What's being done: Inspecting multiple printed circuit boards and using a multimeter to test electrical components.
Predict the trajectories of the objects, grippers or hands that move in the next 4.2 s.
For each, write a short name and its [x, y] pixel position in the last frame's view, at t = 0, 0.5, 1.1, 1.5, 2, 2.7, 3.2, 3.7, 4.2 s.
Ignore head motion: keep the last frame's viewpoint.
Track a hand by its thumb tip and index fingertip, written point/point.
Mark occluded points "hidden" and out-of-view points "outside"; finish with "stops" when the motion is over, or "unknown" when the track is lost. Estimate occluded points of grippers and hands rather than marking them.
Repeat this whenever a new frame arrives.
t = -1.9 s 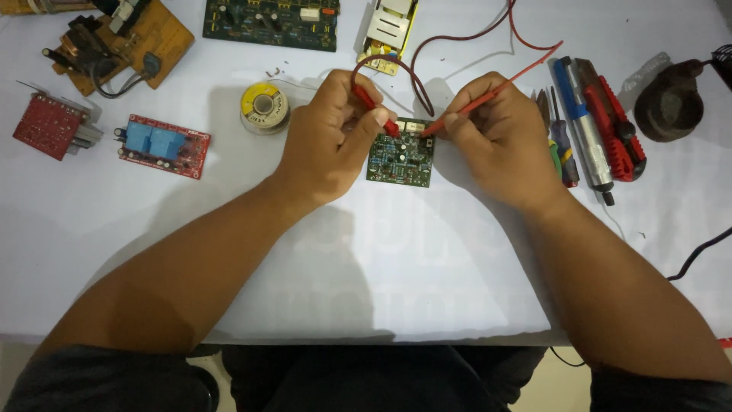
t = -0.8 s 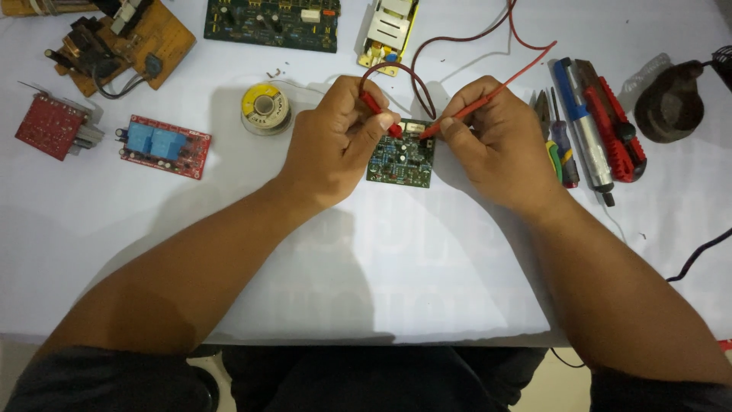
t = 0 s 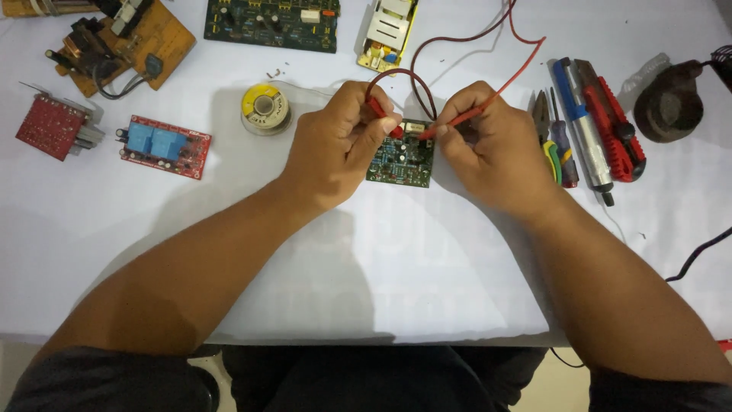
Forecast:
red test probe with dark red lead: [384, 117] [386, 118] [385, 119] [386, 118] [353, 95] [369, 107] [374, 112] stops
red test probe with bright red lead: [452, 124] [450, 125] [451, 126] [450, 125] [459, 108] [451, 118] stops
left hand: [391, 120]/[388, 114] [392, 123]/[388, 115] [389, 124]/[389, 116] [390, 126]/[390, 117] [360, 96]/[353, 81] [378, 108]/[373, 103] [382, 113]/[376, 109] stops
right hand: [446, 129]/[444, 128] [443, 130]/[443, 128] [444, 131]/[444, 128] [441, 129]/[444, 128] [450, 105]/[455, 108] [440, 118]/[446, 118] [440, 120]/[442, 122] stops

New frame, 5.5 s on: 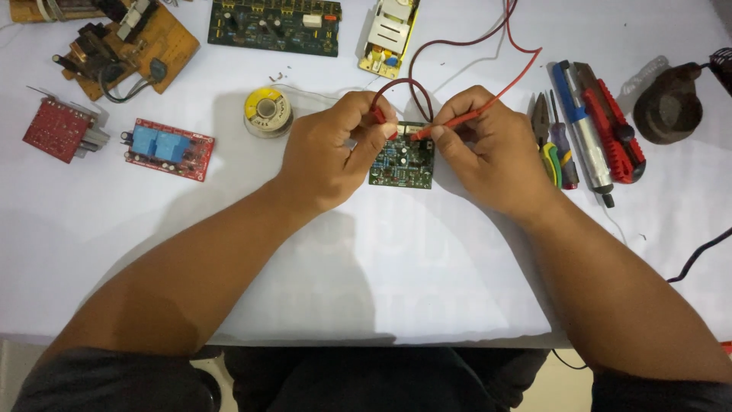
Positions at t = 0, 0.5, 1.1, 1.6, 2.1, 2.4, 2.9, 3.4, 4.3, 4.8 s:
red test probe with dark red lead: [383, 121] [385, 122] [385, 123] [386, 123] [385, 123] [365, 109] [370, 116] stops
left hand: [387, 125]/[386, 127] [389, 126]/[388, 128] [391, 128]/[390, 125] [390, 129]/[390, 128] [390, 130]/[390, 129] [375, 108]/[366, 105] [377, 117]/[374, 109] stops
right hand: [438, 127]/[436, 130] [437, 130]/[435, 133] [437, 129]/[435, 133] [437, 131]/[433, 133] [437, 132]/[435, 132] [440, 122]/[443, 126] [432, 131]/[421, 136] stops

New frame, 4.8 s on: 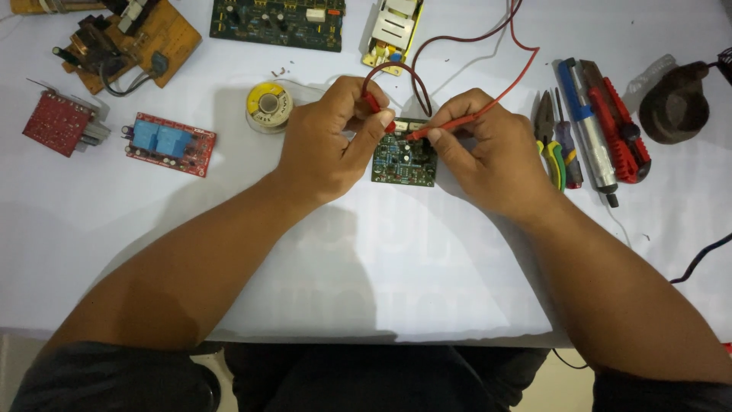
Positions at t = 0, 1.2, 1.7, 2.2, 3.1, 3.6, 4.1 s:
red test probe with bright red lead: [444, 127] [443, 124] [443, 125] [443, 125] [443, 125] [442, 126] [465, 122]
left hand: [386, 115]/[383, 107] [389, 121]/[386, 116] [391, 125]/[387, 125] [390, 125]/[390, 120] [392, 125]/[387, 124] [392, 125]/[388, 121] [381, 115]/[374, 107]
right hand: [432, 129]/[431, 131] [432, 128]/[433, 127] [432, 128]/[425, 129] [434, 127]/[424, 130] [434, 128]/[428, 129] [433, 128]/[432, 130] [461, 122]/[461, 121]

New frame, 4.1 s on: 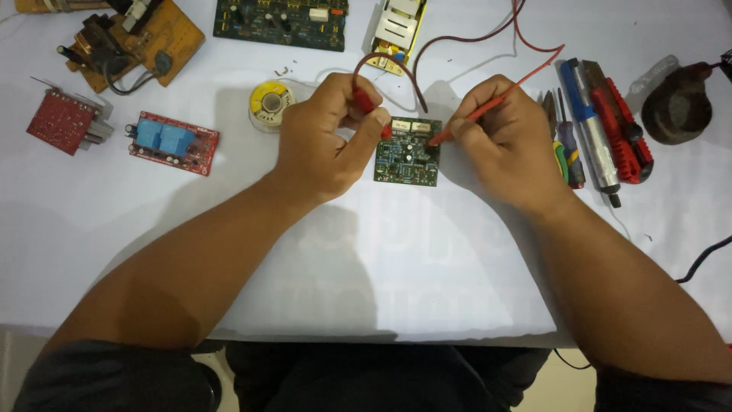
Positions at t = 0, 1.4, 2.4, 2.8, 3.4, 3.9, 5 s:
red test probe with bright red lead: [467, 121] [462, 115] [448, 103] stops
right hand: [463, 121]/[463, 120] [455, 115]/[457, 113] [440, 95]/[444, 105] [438, 91]/[439, 105] stops

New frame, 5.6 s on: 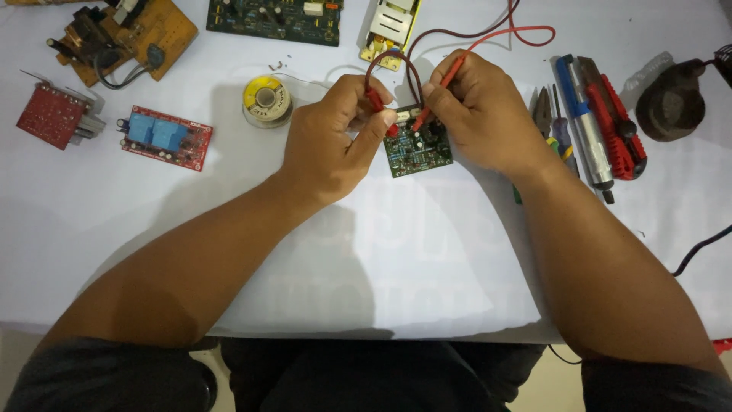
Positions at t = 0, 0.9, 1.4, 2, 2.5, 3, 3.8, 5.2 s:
red test probe with dark red lead: [381, 111] [383, 110] [384, 110] [359, 91] [358, 82] [367, 105] stops
red test probe with bright red lead: [438, 94] [439, 94] [439, 94] [469, 85] [459, 93] [433, 96] stops
left hand: [388, 115]/[385, 103] [390, 112]/[386, 103] [391, 113]/[386, 102] [362, 83]/[358, 80] [364, 76]/[360, 69] [376, 109]/[373, 102] [381, 111]/[378, 105] [380, 112]/[377, 108]
right hand: [428, 86]/[431, 97] [428, 87]/[433, 97] [428, 87]/[432, 98] [461, 71]/[465, 82] [447, 82]/[451, 88] [419, 90]/[425, 98] stops

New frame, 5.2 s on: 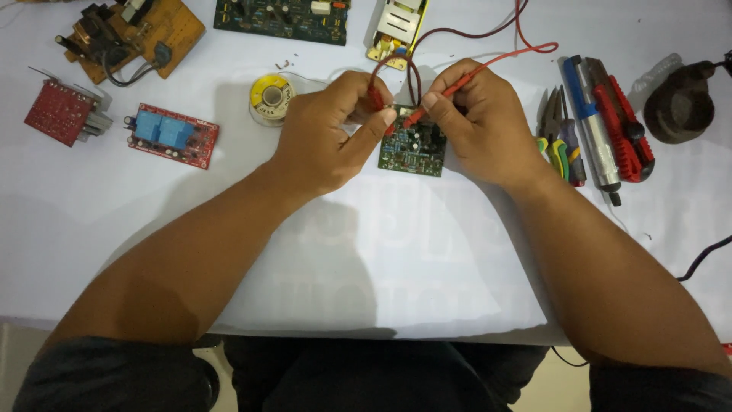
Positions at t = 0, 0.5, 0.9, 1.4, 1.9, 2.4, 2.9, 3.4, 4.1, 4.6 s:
red test probe with dark red lead: [381, 109] [380, 109] [381, 111] [383, 110] [385, 111] [385, 110] [385, 109] [375, 103] [379, 93] [395, 116]
red test probe with bright red lead: [438, 101] [436, 102] [435, 103] [434, 104] [435, 105] [435, 104] [435, 104] [462, 86] [483, 80] [461, 101]
small square green circuit board: [413, 141] [413, 141] [413, 141] [413, 141] [413, 141] [413, 141] [413, 141] [413, 141] [426, 127] [426, 129]
left hand: [389, 112]/[386, 108] [389, 113]/[385, 106] [391, 114]/[387, 107] [392, 113]/[386, 104] [394, 115]/[389, 104] [393, 115]/[388, 104] [395, 115]/[389, 105] [384, 105]/[381, 99] [384, 86]/[379, 79] [400, 119]/[401, 116]
right hand: [430, 95]/[433, 101] [423, 96]/[430, 104] [424, 98]/[430, 106] [426, 100]/[430, 102] [424, 100]/[430, 104] [424, 101]/[430, 104] [426, 100]/[430, 104] [450, 79]/[456, 84] [480, 67]/[476, 78] [451, 94]/[454, 102]

